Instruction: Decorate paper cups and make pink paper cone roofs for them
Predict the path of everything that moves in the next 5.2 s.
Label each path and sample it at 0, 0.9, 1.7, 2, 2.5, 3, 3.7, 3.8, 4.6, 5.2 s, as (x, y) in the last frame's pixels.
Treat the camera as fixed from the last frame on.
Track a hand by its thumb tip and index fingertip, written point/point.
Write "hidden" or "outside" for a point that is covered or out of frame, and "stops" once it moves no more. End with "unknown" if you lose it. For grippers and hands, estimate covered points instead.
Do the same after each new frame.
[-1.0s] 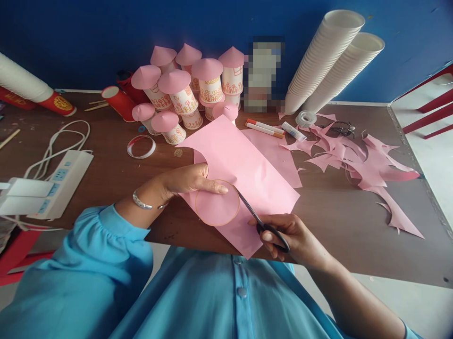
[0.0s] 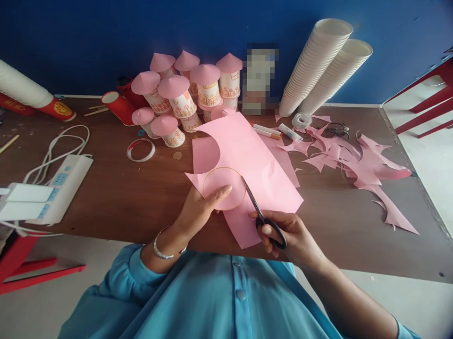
black-handled scissors: (262, 218) (263, 214) (266, 209) (264, 205) (264, 198) (261, 195) stops
pink paper circle: (224, 188) (223, 185) (227, 176) (230, 180) (234, 184) stops
pink paper sheet with curved cutouts: (255, 177) (258, 180) (258, 171) (262, 172) (265, 179) (262, 176) stops
left hand: (232, 186)/(227, 181) (233, 182)/(225, 181) (237, 170)/(234, 158) (240, 174)/(239, 165) (242, 177)/(243, 169) (238, 176)/(239, 166) stops
right hand: (260, 224)/(246, 215) (260, 219)/(247, 211) (265, 214)/(248, 209) (261, 209)/(248, 207) (260, 203)/(257, 208) (259, 200)/(252, 203) (257, 199)/(249, 197) (257, 199)/(249, 198) (257, 198)/(250, 198) (258, 197)/(254, 203)

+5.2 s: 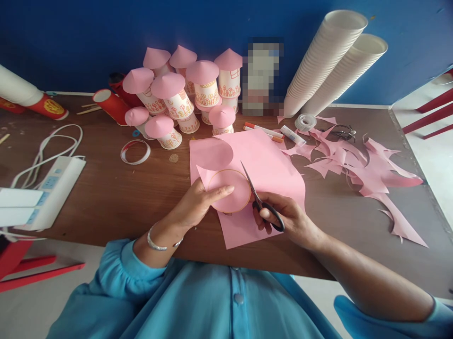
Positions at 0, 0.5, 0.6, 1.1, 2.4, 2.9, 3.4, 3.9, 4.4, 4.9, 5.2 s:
pink paper circle: (231, 191) (230, 191) (230, 191) (228, 191) (225, 191) (224, 190) (222, 189) (222, 189) (219, 188) stops
pink paper sheet with curved cutouts: (260, 183) (260, 183) (260, 183) (259, 183) (257, 186) (255, 188) (251, 196) (248, 199) (245, 201) stops
left hand: (236, 187)/(236, 170) (235, 187)/(235, 168) (235, 187)/(235, 167) (235, 186)/(233, 161) (231, 188)/(234, 167) (228, 187)/(227, 180) (227, 185)/(225, 179) (227, 184)/(225, 180) (228, 181)/(231, 172) (224, 182)/(227, 182) (224, 182)/(226, 183)
right hand: (258, 209)/(253, 213) (258, 209)/(248, 206) (258, 208)/(248, 206) (258, 209)/(247, 207) (259, 211)/(255, 219) (258, 212)/(257, 222) (259, 212)/(252, 217) (259, 211)/(250, 216) (259, 212)/(251, 218) (260, 212)/(249, 215) (261, 213)/(247, 211)

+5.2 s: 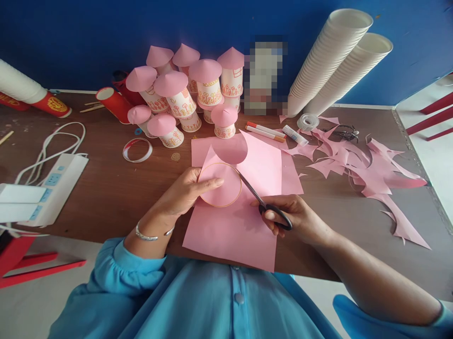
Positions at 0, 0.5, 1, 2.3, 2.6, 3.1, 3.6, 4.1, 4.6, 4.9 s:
pink paper circle: (220, 186) (224, 188) (221, 188) (227, 187) (230, 188) (230, 189) (229, 189) (228, 189) stops
left hand: (226, 181)/(228, 182) (229, 184)/(227, 189) (229, 183)/(225, 188) (233, 184)/(228, 189) (237, 185)/(229, 192) (239, 186)/(216, 196) (235, 186)/(222, 195) (233, 185)/(222, 195) stops

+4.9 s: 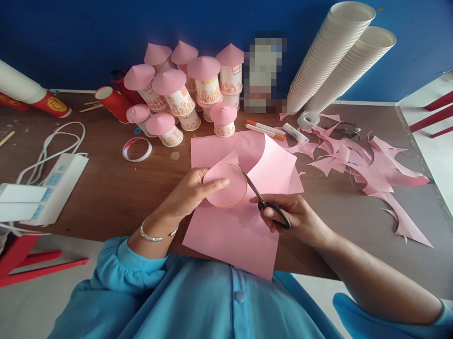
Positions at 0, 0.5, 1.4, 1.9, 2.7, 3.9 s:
left hand: (231, 182)/(223, 191) (231, 182)/(223, 192) (228, 179)/(230, 182) (227, 175)/(227, 178) (227, 179)/(225, 187) (224, 176)/(224, 176)

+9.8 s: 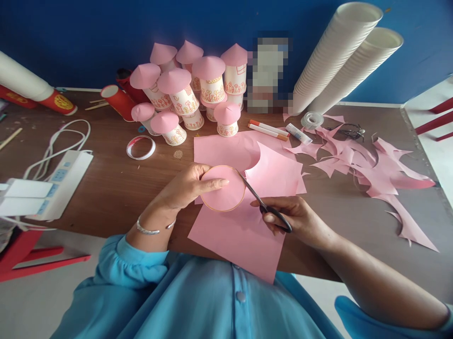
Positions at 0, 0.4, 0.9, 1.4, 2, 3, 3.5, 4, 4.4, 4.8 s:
black-handled scissors: (265, 207) (265, 207) (265, 207) (272, 191) (258, 203) (265, 184) (279, 171) (276, 152) (273, 153) (238, 173)
pink paper circle: (223, 188) (223, 189) (223, 188) (214, 172) (200, 158) (208, 163) (210, 165) (218, 182) (213, 199) (206, 215)
left hand: (232, 182)/(229, 188) (231, 184)/(232, 186) (232, 182)/(231, 185) (217, 164)/(216, 170) (203, 159)/(200, 161) (210, 167)/(204, 165) (212, 167)/(209, 163) (221, 184)/(216, 179) (214, 200)/(209, 198) (206, 214)/(206, 210)
right hand: (260, 214)/(247, 207) (260, 215)/(247, 207) (261, 214)/(247, 208) (266, 199)/(258, 190) (270, 203)/(260, 196) (276, 190)/(269, 179) (287, 182)/(283, 170) (285, 160)/(278, 150) (284, 159)/(276, 152) (249, 181)/(240, 169)

